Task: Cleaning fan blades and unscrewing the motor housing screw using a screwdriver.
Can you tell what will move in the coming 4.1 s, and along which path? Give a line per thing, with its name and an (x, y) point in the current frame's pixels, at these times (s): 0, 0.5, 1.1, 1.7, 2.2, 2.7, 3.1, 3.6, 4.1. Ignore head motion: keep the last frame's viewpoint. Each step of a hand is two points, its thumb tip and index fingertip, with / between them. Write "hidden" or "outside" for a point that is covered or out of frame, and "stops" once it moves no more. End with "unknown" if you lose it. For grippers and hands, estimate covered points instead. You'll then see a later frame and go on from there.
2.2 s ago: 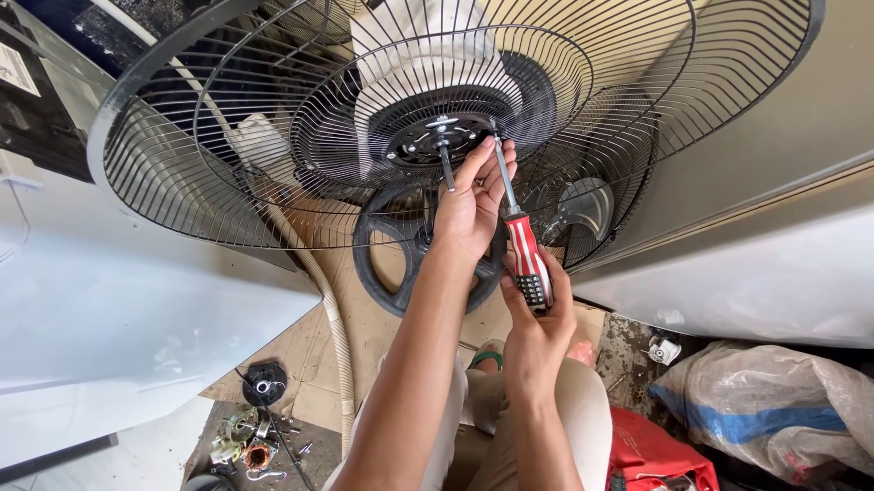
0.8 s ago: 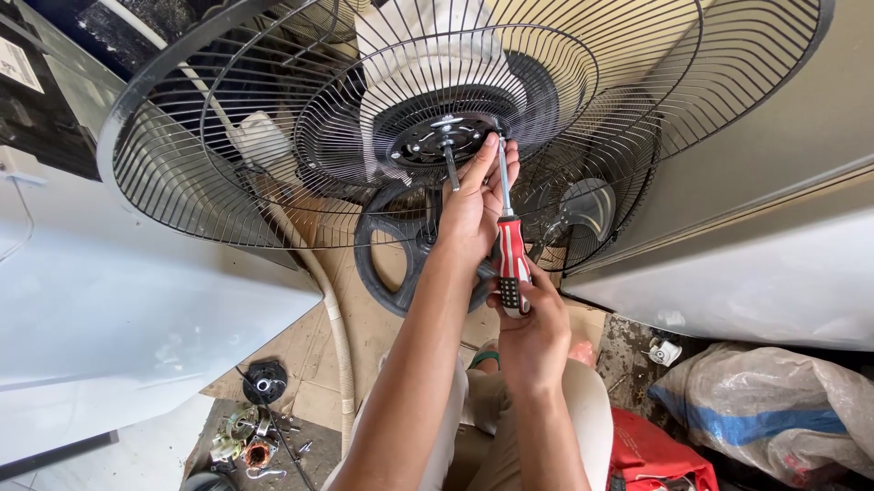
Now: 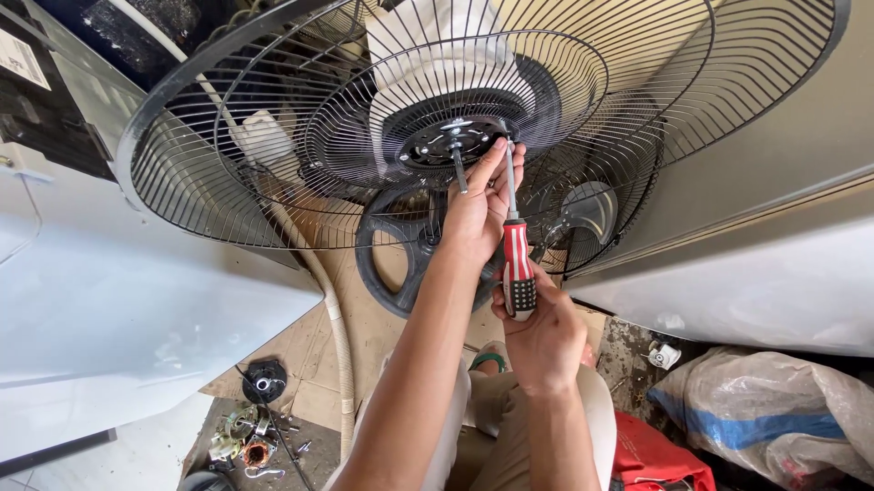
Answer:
stars-and-stripes screwdriver: (515, 241) (519, 238) (519, 242) (560, 250) (549, 251) (475, 269) (479, 268) (430, 253) (424, 253)
small bunch of silver screws: hidden hidden (487, 182) (485, 188) (476, 221) (415, 213) (406, 236) (396, 229) (396, 228)
left hand: (502, 140)/(512, 144) (503, 137)/(514, 142) (501, 144)/(513, 144) (499, 156)/(509, 152) (465, 187)/(479, 192) (409, 186)/(419, 179) (412, 212)/(421, 171) (380, 183)/(415, 165) (387, 181)/(416, 161)
right hand: (539, 283)/(514, 257) (502, 281)/(525, 252) (507, 286)/(536, 259) (549, 296)/(574, 272) (545, 295)/(562, 270) (495, 308)/(491, 295) (500, 313)/(494, 295) (436, 296)/(441, 273) (427, 295)/(434, 273)

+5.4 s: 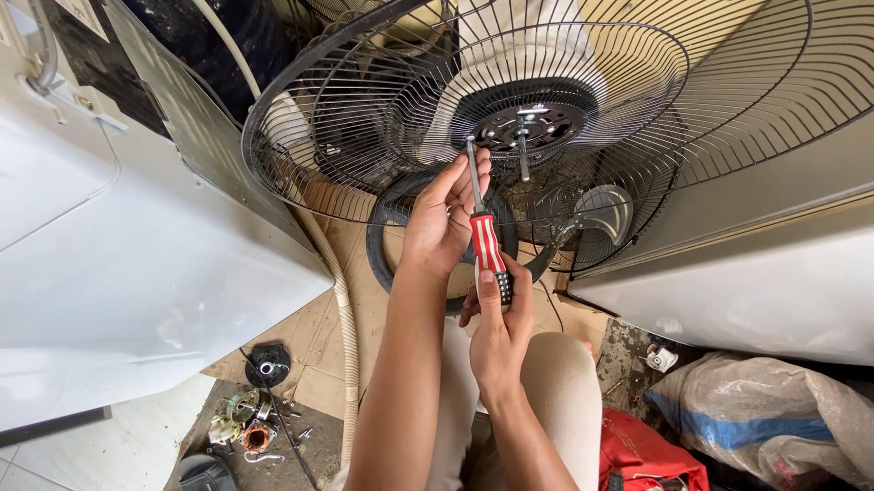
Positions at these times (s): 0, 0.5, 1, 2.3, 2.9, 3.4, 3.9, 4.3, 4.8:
stars-and-stripes screwdriver: (483, 232) (485, 230) (483, 229) (467, 221) (481, 221) (462, 226) (458, 226) (464, 226) (457, 227)
left hand: (463, 160)/(474, 148) (467, 162)/(475, 148) (467, 161)/(474, 148) (465, 159)/(477, 153) (466, 164)/(480, 155) (457, 165)/(475, 154) (459, 155)/(468, 141) (457, 147)/(471, 137) (457, 138)/(472, 131)
right hand: (490, 275)/(490, 257) (495, 274)/(493, 257) (490, 269)/(488, 252) (470, 258)/(459, 249) (464, 260)/(492, 240) (484, 270)/(454, 269) (448, 268)/(442, 263) (450, 282)/(467, 250) (477, 278)/(461, 257)

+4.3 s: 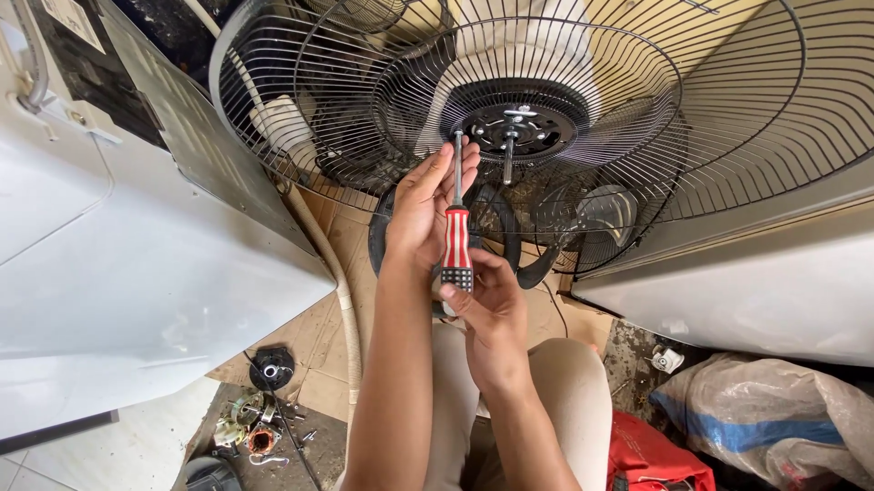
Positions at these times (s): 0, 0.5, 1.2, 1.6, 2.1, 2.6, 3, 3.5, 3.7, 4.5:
stars-and-stripes screwdriver: (457, 229) (451, 230) (458, 228) (478, 232) (481, 223) (467, 225) (462, 226) (474, 227) (465, 229) (461, 227)
left hand: (450, 150)/(465, 139) (450, 141)/(466, 133) (432, 143)/(473, 138) (443, 149)/(483, 140) (439, 140)/(480, 135) (441, 141)/(479, 135) (439, 141)/(479, 136) (440, 141)/(478, 136) (440, 142)/(477, 136) (449, 140)/(476, 135)
right hand: (444, 286)/(461, 254) (471, 281)/(456, 260) (450, 270)/(443, 256) (503, 263)/(471, 250) (478, 268)/(503, 238) (475, 275)/(482, 244) (449, 267)/(448, 252) (464, 266)/(484, 245) (480, 266)/(461, 256) (473, 297)/(478, 245)

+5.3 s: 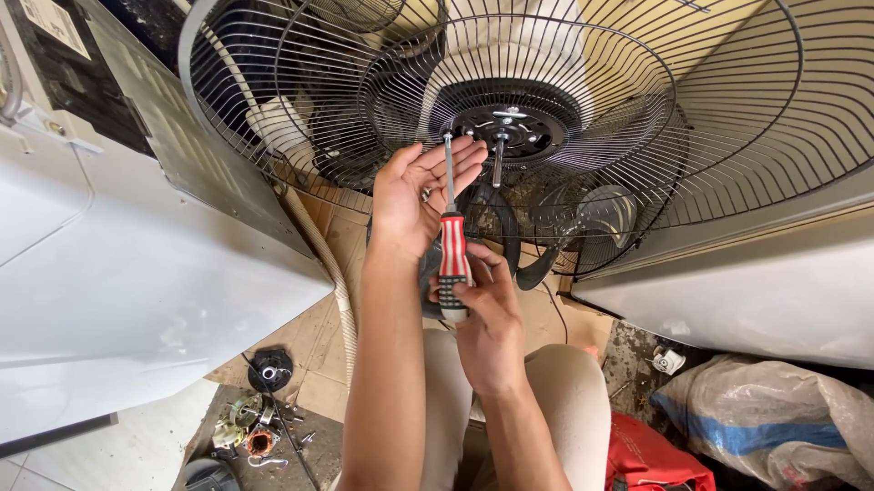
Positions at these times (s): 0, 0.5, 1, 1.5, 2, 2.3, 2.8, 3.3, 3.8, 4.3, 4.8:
stars-and-stripes screwdriver: (452, 233) (463, 236) (465, 232) (465, 235) (466, 234) (475, 239) (486, 258) (515, 259) (559, 255) (562, 248) (542, 242)
small bunch of silver screws: (425, 194) (423, 191) (421, 189) (422, 189) (422, 193) (424, 192) (447, 199) (467, 204) (484, 209) (482, 206) (450, 207)
silver screw: (448, 136) (448, 138) (448, 136) (448, 137) (448, 138) (446, 142) (446, 159) (447, 173) hidden hidden hidden
left hand: (421, 144)/(471, 141) (427, 146)/(469, 141) (425, 142)/(470, 139) (425, 142)/(469, 138) (426, 145)/(468, 140) (427, 145)/(468, 140) (446, 155)/(466, 145) (436, 169)/(437, 191) (470, 194)/(481, 196) (470, 182)/(493, 173) (432, 179)/(457, 168)
right hand: (459, 292)/(465, 249) (467, 278)/(462, 245) (452, 276)/(471, 247) (445, 286)/(479, 245) (466, 288)/(482, 249) (465, 292)/(491, 250) (494, 309)/(505, 264) (525, 312)/(539, 281) (562, 308)/(578, 277) (565, 300)/(581, 269) (561, 300)/(564, 269)

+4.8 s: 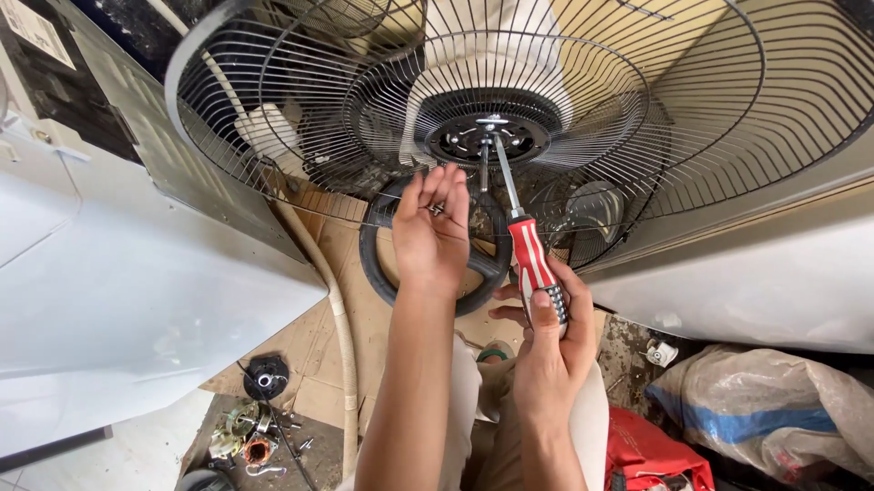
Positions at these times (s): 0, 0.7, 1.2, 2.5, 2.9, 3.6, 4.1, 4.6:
stars-and-stripes screwdriver: (524, 239) (517, 232) (516, 229) (507, 222) (513, 229) (504, 213) (485, 225) (502, 221)
small bunch of silver screws: (436, 209) (460, 186) (477, 175) (464, 167) (463, 170) (466, 167) (470, 169) (473, 170)
left hand: (417, 181)/(441, 170) (441, 146)/(499, 140) (458, 139)/(514, 133) (447, 132)/(499, 127) (444, 131)/(498, 127) (459, 134)/(499, 122) (491, 153)/(495, 126) (484, 141)/(500, 122)
right hand: (545, 295)/(548, 265) (515, 287)/(534, 252) (510, 285)/(531, 249) (499, 288)/(530, 251) (515, 295)/(540, 257) (492, 280)/(492, 249) (501, 292)/(519, 257) (486, 280)/(517, 249)

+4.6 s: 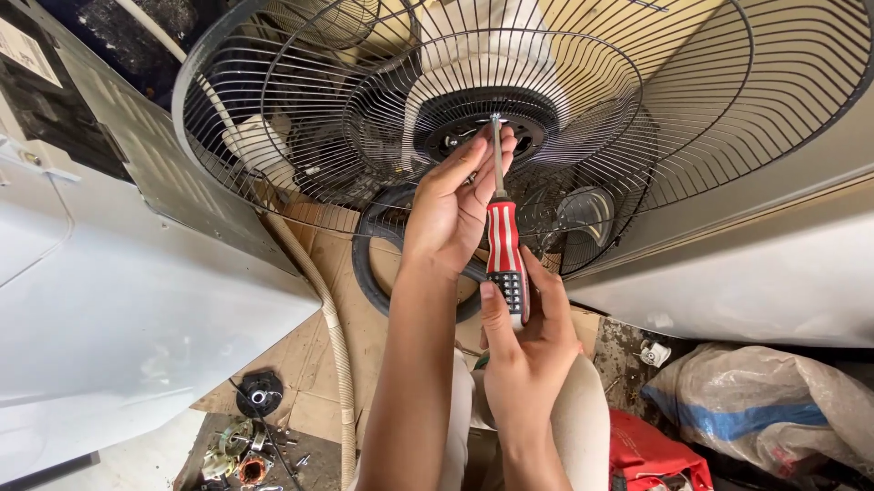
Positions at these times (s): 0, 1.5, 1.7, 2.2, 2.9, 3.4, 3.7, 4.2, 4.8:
stars-and-stripes screwdriver: (503, 228) (522, 222) (531, 226) (533, 225) (539, 223) (526, 227) (522, 231) (526, 229) (534, 226)
left hand: (481, 148)/(497, 129) (459, 142)/(495, 128) stops
right hand: (489, 287)/(518, 255) (537, 322)/(538, 276) (542, 303)/(610, 299) (548, 312)/(574, 300) (564, 324)/(591, 309) (539, 327)/(573, 309) (535, 335)/(578, 321) (548, 340)/(561, 326) (558, 331)/(588, 316)

